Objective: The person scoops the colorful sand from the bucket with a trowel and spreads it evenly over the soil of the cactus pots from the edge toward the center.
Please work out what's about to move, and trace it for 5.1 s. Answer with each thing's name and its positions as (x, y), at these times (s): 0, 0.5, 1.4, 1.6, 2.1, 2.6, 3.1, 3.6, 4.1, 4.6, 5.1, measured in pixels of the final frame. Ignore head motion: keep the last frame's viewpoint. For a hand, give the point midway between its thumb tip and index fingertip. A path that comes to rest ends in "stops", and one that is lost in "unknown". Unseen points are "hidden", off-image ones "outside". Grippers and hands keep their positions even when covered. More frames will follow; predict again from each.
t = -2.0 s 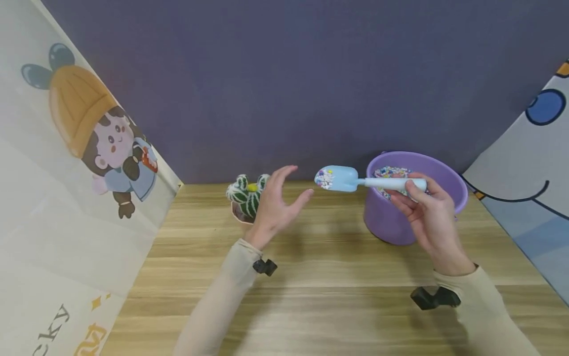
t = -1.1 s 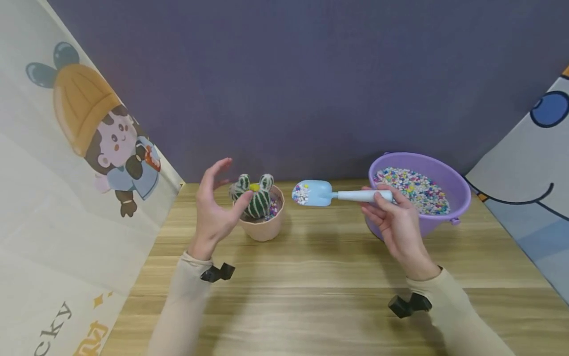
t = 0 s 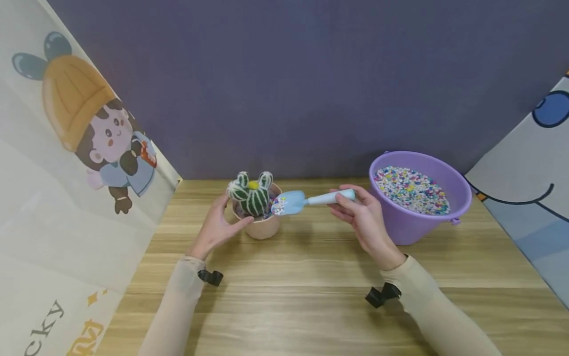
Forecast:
light blue trowel: (310, 201) (307, 198) (307, 196) (305, 198) (305, 198) (315, 195) (327, 191) (344, 187) (357, 184) (369, 182) (394, 178)
left hand: (247, 203) (248, 207) (252, 206) (252, 207) (257, 207) (258, 207) (244, 195) (249, 193) (266, 195) (304, 211) (341, 215)
right hand: (341, 192) (333, 185) (330, 181) (329, 182) (327, 181) (339, 179) (361, 176) (382, 174) (397, 173) (416, 172) (445, 169)

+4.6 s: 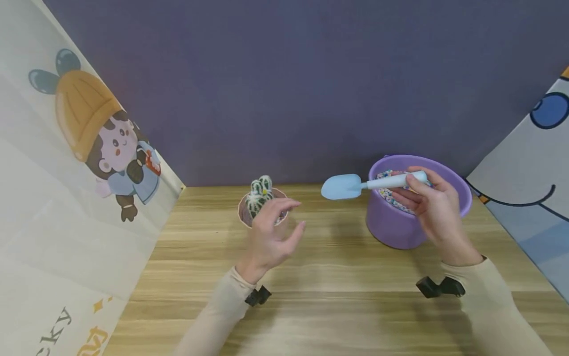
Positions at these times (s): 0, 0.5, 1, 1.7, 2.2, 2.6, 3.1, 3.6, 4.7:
light blue trowel: (368, 185) (392, 182) (412, 180) (429, 184) (434, 192) (456, 196) (434, 193) (429, 193) (433, 187)
left hand: (304, 215) (342, 219) (357, 204) (379, 192) (386, 191) stops
right hand: (413, 175) (442, 172) (464, 172) (481, 178) (485, 183) (507, 183) (478, 185) (472, 186) (490, 185)

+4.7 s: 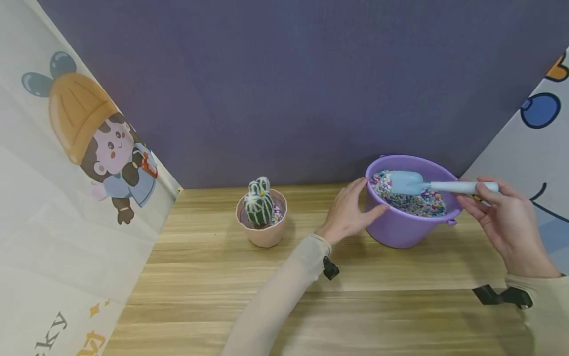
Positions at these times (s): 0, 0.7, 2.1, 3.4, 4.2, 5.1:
light blue trowel: (430, 186) (426, 185) (388, 191) (351, 218) (318, 225) (308, 222)
left hand: (381, 190) (365, 191) (329, 211) (260, 237) (247, 222) (249, 223)
right hand: (486, 183) (481, 182) (438, 188) (398, 214) (356, 218) (340, 212)

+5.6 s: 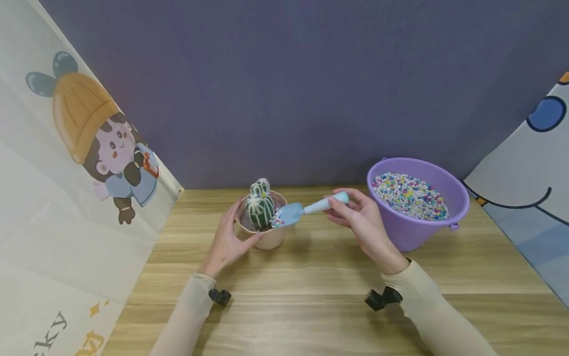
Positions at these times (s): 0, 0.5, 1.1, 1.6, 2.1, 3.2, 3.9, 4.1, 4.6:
light blue trowel: (307, 210) (307, 209) (309, 209) (307, 209) (307, 209) (307, 209) (312, 209) (317, 207) (334, 204)
right hand: (334, 198) (335, 197) (335, 196) (334, 196) (332, 196) (329, 194) (337, 193) (344, 191) (366, 187)

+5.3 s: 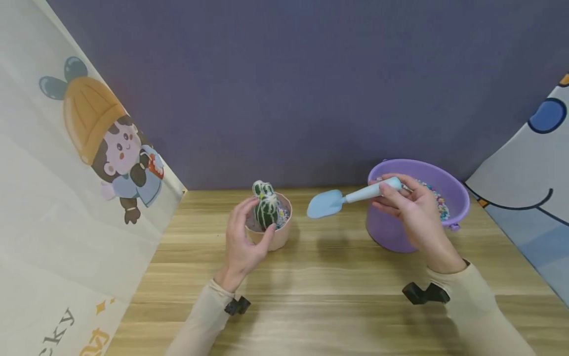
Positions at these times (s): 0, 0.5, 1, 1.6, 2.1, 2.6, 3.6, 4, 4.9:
light blue trowel: (349, 198) (362, 197) (374, 196) (391, 195) (406, 199) (416, 196) (435, 191) (447, 194) (462, 196)
left hand: (268, 213) (282, 219) (300, 224) (325, 229) (342, 221) (362, 217) (383, 203) (388, 199) (389, 199)
right hand: (386, 183) (400, 182) (416, 182) (436, 183) (457, 189) unknown

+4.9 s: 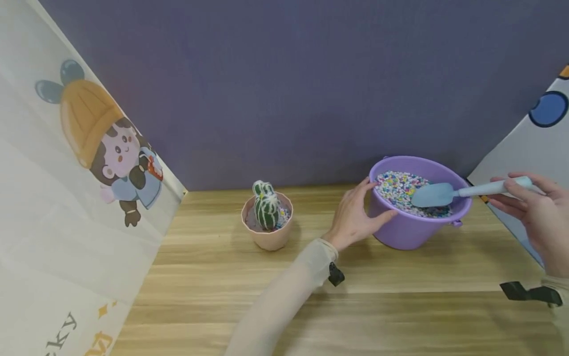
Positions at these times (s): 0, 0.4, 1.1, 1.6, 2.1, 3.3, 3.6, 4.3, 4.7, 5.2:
light blue trowel: (463, 192) (430, 190) (433, 188) (435, 186) hidden (419, 191) (408, 191) (379, 198) (369, 200) (356, 203)
left hand: (390, 197) (390, 197) (390, 197) (390, 197) (388, 196) (354, 202) (346, 204) (327, 215) (303, 226) (256, 223)
right hand: (512, 179) (472, 182) (484, 182) (491, 185) unknown

